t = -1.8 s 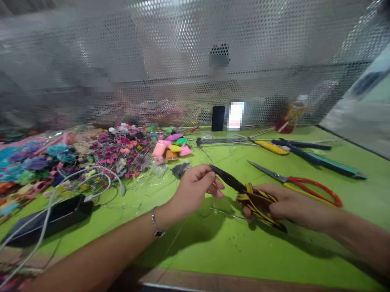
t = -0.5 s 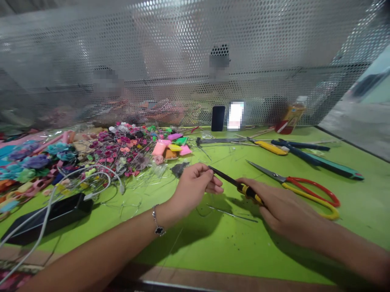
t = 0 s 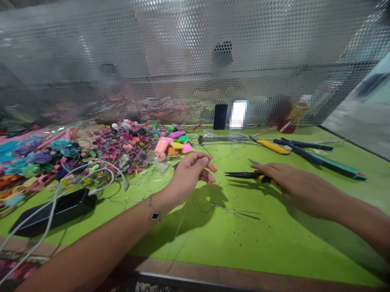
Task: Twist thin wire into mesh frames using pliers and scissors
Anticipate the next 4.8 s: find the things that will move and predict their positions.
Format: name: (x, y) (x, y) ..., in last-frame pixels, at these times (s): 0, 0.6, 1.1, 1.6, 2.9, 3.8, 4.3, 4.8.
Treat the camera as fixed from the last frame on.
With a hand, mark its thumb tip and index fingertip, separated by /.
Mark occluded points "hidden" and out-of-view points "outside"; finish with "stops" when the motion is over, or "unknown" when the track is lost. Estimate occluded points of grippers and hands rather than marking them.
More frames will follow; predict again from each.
yellow and black long-nose pliers: (259, 176) (283, 180) stops
thin silver wire loop: (200, 187) (201, 196) (213, 191) (224, 185) (225, 169) (231, 169) stops
left hand: (208, 159)/(210, 161) (204, 153)/(206, 154) (199, 189)/(203, 191) (203, 179)/(207, 182) (211, 158)/(211, 173) (215, 165)/(210, 180) (215, 165)/(211, 184) (213, 160)/(209, 178)
right hand: (280, 188)/(251, 167) (206, 195)/(208, 207) (236, 167)/(240, 173) (235, 167)/(238, 172) (240, 163)/(241, 184) (255, 168)/(241, 178) (248, 174)/(249, 182) (247, 168)/(238, 183)

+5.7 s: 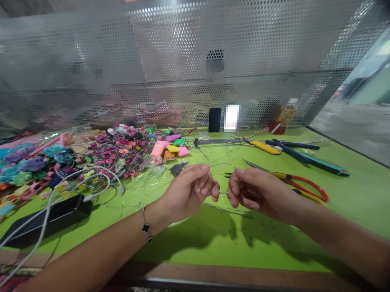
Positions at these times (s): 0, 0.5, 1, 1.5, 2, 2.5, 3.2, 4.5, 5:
thin silver wire loop: (222, 172) (221, 169) (210, 178) (211, 182) (208, 183) (210, 184) (209, 184) (210, 182) (210, 179)
left hand: (213, 165)/(198, 189) (209, 167)/(218, 166) (189, 150)/(207, 167) (186, 149)/(210, 178) (195, 156)/(219, 176) (200, 155)/(222, 168) (202, 158)/(221, 176) (203, 164)/(221, 174) (220, 177)/(218, 175)
right hand: (233, 169)/(235, 196) (237, 164)/(234, 188) (221, 176)/(219, 193) (224, 172)/(226, 185) (228, 176)/(228, 183) (233, 180)/(226, 182) (233, 180)/(226, 183) (233, 177)/(228, 178) (234, 177)/(227, 178)

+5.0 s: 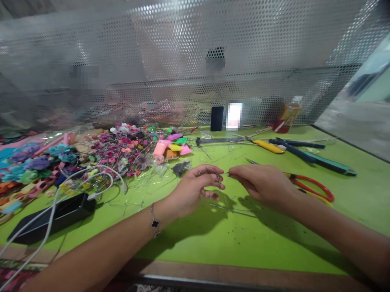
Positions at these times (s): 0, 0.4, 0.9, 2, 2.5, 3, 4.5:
red and yellow handled scissors: (297, 181) (297, 181) (297, 181) (297, 181) (294, 182) (292, 182) (292, 168)
thin silver wire loop: (212, 178) (212, 177) (215, 179) (220, 190) (215, 192) (214, 190) (215, 188)
left hand: (223, 176)/(220, 174) (227, 179)/(220, 175) (219, 172)/(209, 173) (226, 182)/(223, 181) (220, 178)/(212, 180) (216, 175)/(207, 177) (217, 168)/(209, 172)
right hand: (237, 176)/(229, 177) (236, 176)/(229, 177) (238, 168)/(235, 170) (238, 180)/(222, 179) (254, 159)/(243, 150) (281, 170)/(282, 179) (280, 175)/(284, 167)

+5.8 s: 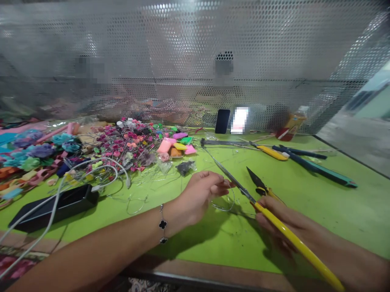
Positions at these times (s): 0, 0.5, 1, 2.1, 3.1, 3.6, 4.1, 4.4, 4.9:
red and yellow handled scissors: hidden (264, 198) (243, 187) (246, 190) stops
thin silver wire loop: (224, 197) (224, 199) (227, 197) (230, 194) (229, 190) (229, 188) (229, 192) (229, 192) (231, 173)
left hand: (228, 178)/(221, 182) (229, 183)/(222, 185) (233, 184)/(228, 187) (232, 192)/(236, 198) (227, 184)/(232, 188) (228, 185)/(231, 189) (230, 189)/(230, 196) (230, 190)/(229, 196) (224, 178)/(228, 180)

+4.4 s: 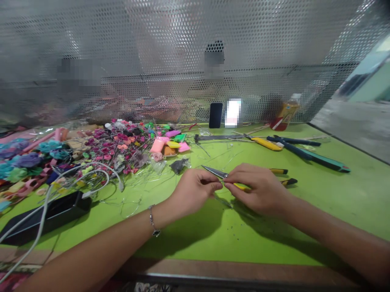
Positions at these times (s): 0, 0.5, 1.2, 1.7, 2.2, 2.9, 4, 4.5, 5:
yellow and black long-nose pliers: (279, 176) (279, 176) (279, 176) (279, 176) (279, 176) (279, 176) (261, 175) (258, 177) (251, 164)
thin silver wire loop: (222, 188) (223, 169) (228, 171) (229, 172) (223, 175) (222, 177) (213, 175) (217, 174) (224, 170)
left hand: (224, 186)/(224, 192) (217, 175)/(221, 176) (218, 172)/(218, 171) (225, 180)/(221, 180) (232, 181)/(224, 187) (236, 185)/(224, 190) (224, 176)/(219, 178) (226, 180)/(220, 182) (229, 187)/(225, 188)
right hand: (227, 183)/(225, 188) (225, 172)/(231, 174) (229, 180)/(227, 181) (225, 175)/(227, 180) (225, 182)/(228, 190) (225, 186)/(227, 189) (250, 183)/(254, 181) (269, 180)/(258, 175) (254, 168)/(247, 161)

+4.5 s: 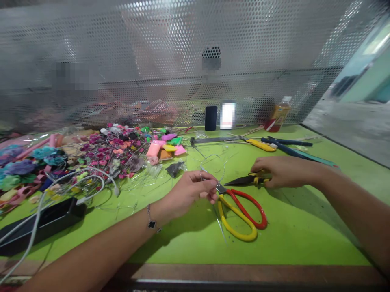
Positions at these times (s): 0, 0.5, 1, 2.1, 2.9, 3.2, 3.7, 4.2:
yellow and black long-nose pliers: (253, 178) (246, 166) (238, 180) (236, 182) (236, 171) (240, 167) (235, 173) (235, 174)
thin silver wire loop: (212, 177) (218, 173) (224, 175) (230, 183) (224, 166) (227, 172) (233, 184) (233, 185)
left hand: (221, 183)/(216, 184) (223, 189)/(219, 191) (228, 195)/(223, 195) (228, 198)/(220, 203) (217, 171)/(212, 174) (219, 174)/(217, 183) (228, 184)/(222, 196) (226, 186)/(221, 198)
right hand: (265, 181)/(254, 176) (249, 169)/(242, 163) (240, 182)/(234, 176) (232, 181)/(228, 175) (240, 175)/(232, 169) (244, 172)/(237, 166) (243, 179)/(236, 174) (243, 180)/(236, 175)

